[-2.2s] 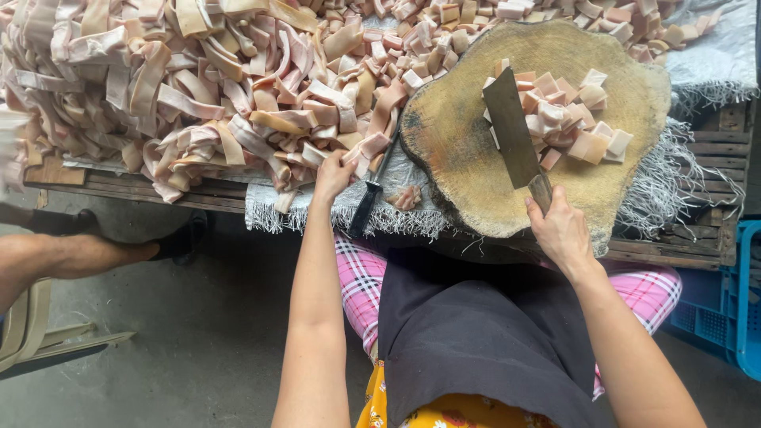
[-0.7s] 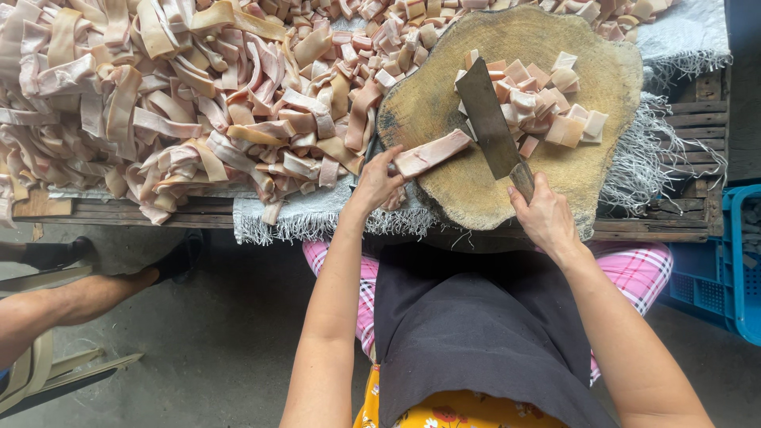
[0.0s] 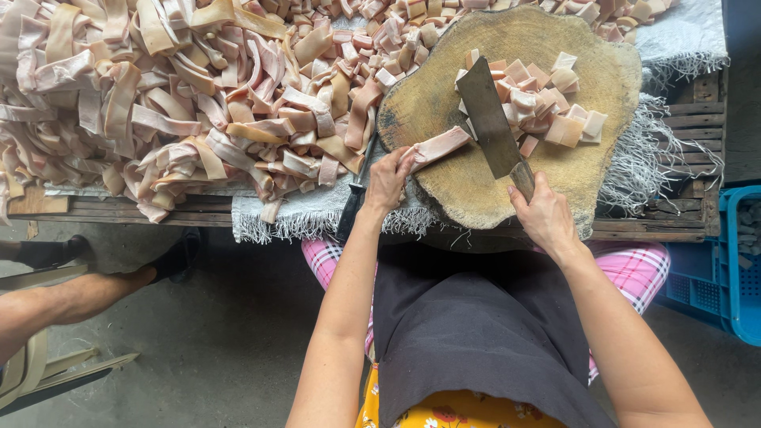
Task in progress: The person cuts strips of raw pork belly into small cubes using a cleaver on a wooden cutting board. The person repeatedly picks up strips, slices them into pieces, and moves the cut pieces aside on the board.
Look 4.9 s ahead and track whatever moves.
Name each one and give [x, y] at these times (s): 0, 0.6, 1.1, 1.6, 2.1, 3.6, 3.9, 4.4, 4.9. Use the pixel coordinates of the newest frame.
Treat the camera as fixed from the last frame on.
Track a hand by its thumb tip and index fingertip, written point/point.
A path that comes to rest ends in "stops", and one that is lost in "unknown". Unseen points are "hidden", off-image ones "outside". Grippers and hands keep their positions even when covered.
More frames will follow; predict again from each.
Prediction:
cleaver with wooden handle: [490, 122] [450, 108] [497, 64] [467, 96] [439, 123] [635, 97] [587, 101] outside outside
small heap of pork cubes: [537, 101] [537, 101] [537, 101] [537, 101] [537, 101] [523, 100] [527, 96] outside hidden
left hand: [413, 158]/[407, 143] [407, 161]/[401, 155] [413, 156]/[410, 150] [417, 155]/[411, 149] [419, 149]/[413, 144] [507, 167]/[468, 121] [543, 160]/[508, 110] [421, 45]/outside outside
right hand: [510, 188]/[531, 183] [481, 175]/[500, 166] [502, 150]/[520, 142] [492, 164]/[509, 155] [468, 188]/[487, 181] [597, 183]/[621, 184] [559, 181]/[574, 185] [482, 82]/[497, 84] [528, 88]/[537, 91]

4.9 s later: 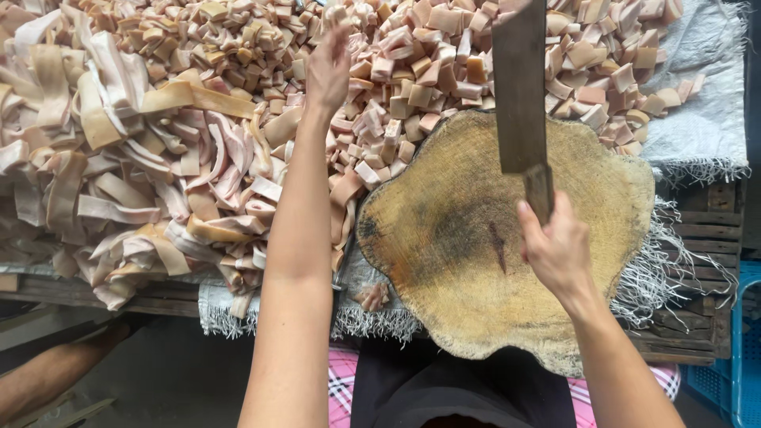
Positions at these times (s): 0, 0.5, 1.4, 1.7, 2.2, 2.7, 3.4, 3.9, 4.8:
cleaver with wooden handle: [522, 101] [518, 206] [486, 217] [467, 194] [449, 215] [428, 220] [435, 218] [423, 226] [444, 214]
pinkish-brown pork strip: [341, 202] [361, 173] [418, 285] [404, 283] [395, 285] [399, 286] [406, 286] [412, 287] [404, 285]
left hand: [347, 55]/[338, 27] [370, 178]/[358, 164] [399, 240]/[396, 235] [378, 246]/[375, 237] [380, 246]/[376, 238] [386, 246]/[383, 237] [400, 243]/[396, 235] [410, 239]/[408, 233] [406, 243]/[404, 233]
right hand: [520, 205]/[530, 202] [523, 283]/[540, 280] [499, 293]/[521, 284] [491, 298]/[510, 280] [475, 285]/[493, 275] [458, 282]/[477, 274] [463, 284]/[480, 276] [453, 291]/[471, 279] [468, 286]/[476, 285]

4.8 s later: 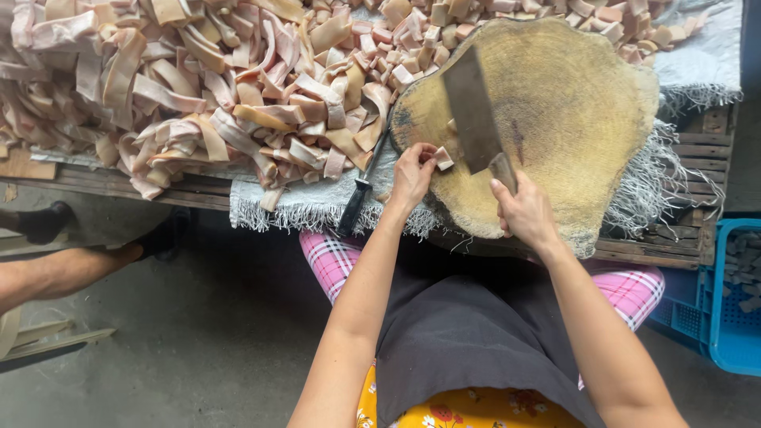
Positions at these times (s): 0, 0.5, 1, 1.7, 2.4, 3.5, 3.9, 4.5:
cleaver with wooden handle: [474, 114] [452, 145] [511, 125] [509, 123] [504, 125] [505, 122] [515, 117] [482, 99]
curved whitish pork strip: [321, 92] [324, 87] [301, 119] [456, 100] [456, 100] [439, 114] [464, 132] [459, 130]
left hand: [429, 158]/[427, 149] [346, 115]/[330, 107] [312, 122]/[314, 122] [427, 118]/[424, 103] [448, 131]/[435, 130] [434, 120]/[437, 114] [439, 142]/[436, 138] [433, 135]/[428, 128]
right hand: [492, 183]/[498, 187] [487, 208]/[502, 202] [519, 194]/[540, 196] [514, 194]/[536, 192] [512, 195]/[534, 190] [513, 193]/[535, 190] [526, 186]/[541, 187] [500, 165]/[520, 157]

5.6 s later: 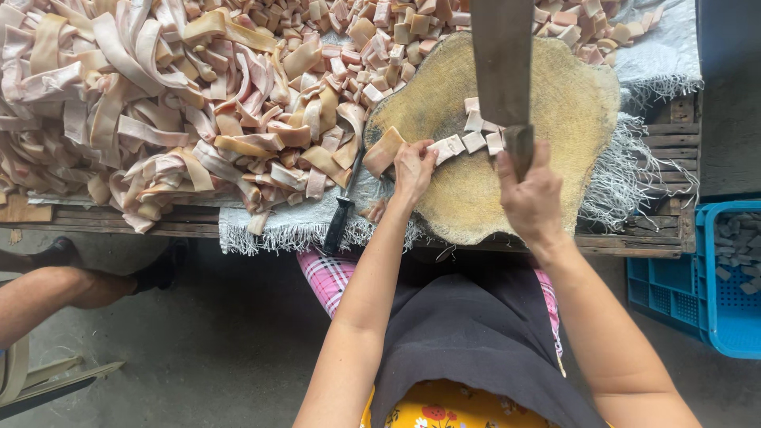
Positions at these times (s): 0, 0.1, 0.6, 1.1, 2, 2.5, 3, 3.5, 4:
cleaver with wooden handle: [504, 65] [458, 86] [491, 67] [467, 107] [494, 111] [493, 65] [466, 109] [450, 119] [519, 63]
tan-skinned pork strip: [384, 151] [384, 151] [384, 151] [387, 147] [430, 127] [424, 144] [422, 149] [425, 149] [426, 142]
left hand: [434, 150]/[430, 142] [434, 150]/[430, 144] [420, 148]/[414, 136] [423, 156]/[419, 135] [407, 133]/[405, 130] [393, 152]/[391, 143] [397, 153]/[392, 148] [403, 152]/[400, 147] [398, 149]/[398, 145]
right hand: [496, 161]/[511, 156] [477, 173]/[494, 163] [490, 164]/[503, 160] [486, 177]/[491, 179] [508, 180]/[525, 180] [508, 153]/[521, 153] [488, 170]/[499, 171] [474, 180]/[491, 176] [513, 148]/[527, 147]

